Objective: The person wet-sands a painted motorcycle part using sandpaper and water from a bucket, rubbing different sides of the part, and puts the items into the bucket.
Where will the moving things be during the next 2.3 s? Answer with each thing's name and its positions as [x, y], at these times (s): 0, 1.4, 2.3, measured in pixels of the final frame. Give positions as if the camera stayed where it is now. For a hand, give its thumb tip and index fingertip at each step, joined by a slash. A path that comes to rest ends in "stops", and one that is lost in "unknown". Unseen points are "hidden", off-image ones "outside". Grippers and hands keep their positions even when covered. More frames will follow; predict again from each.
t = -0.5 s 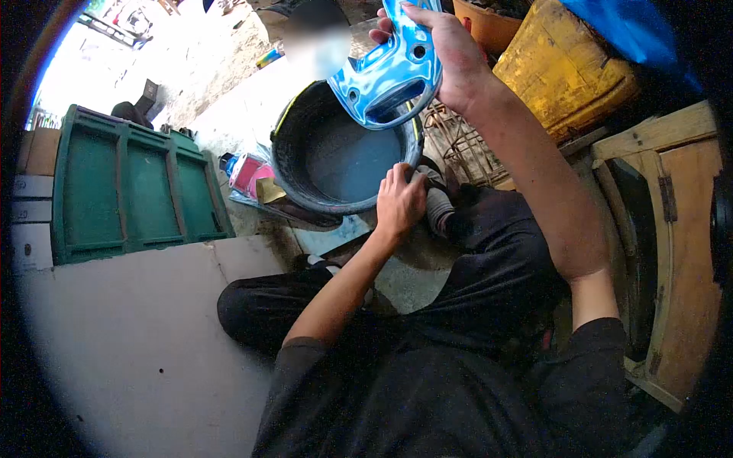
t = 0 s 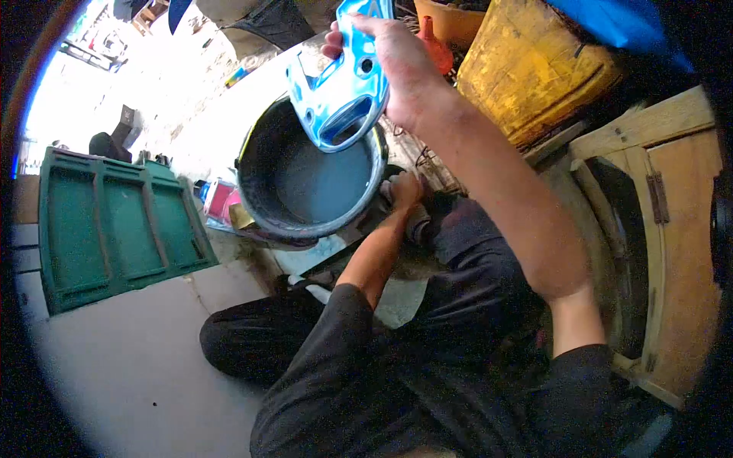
blue and white painted motorcycle part: [344, 86] [323, 107] [342, 143]
left hand: [421, 181]/[416, 179] [305, 146]/[297, 149] [325, 171]/[321, 173]
right hand: [352, 17]/[333, 26] [311, 73]/[305, 83] [329, 165]/[352, 158]

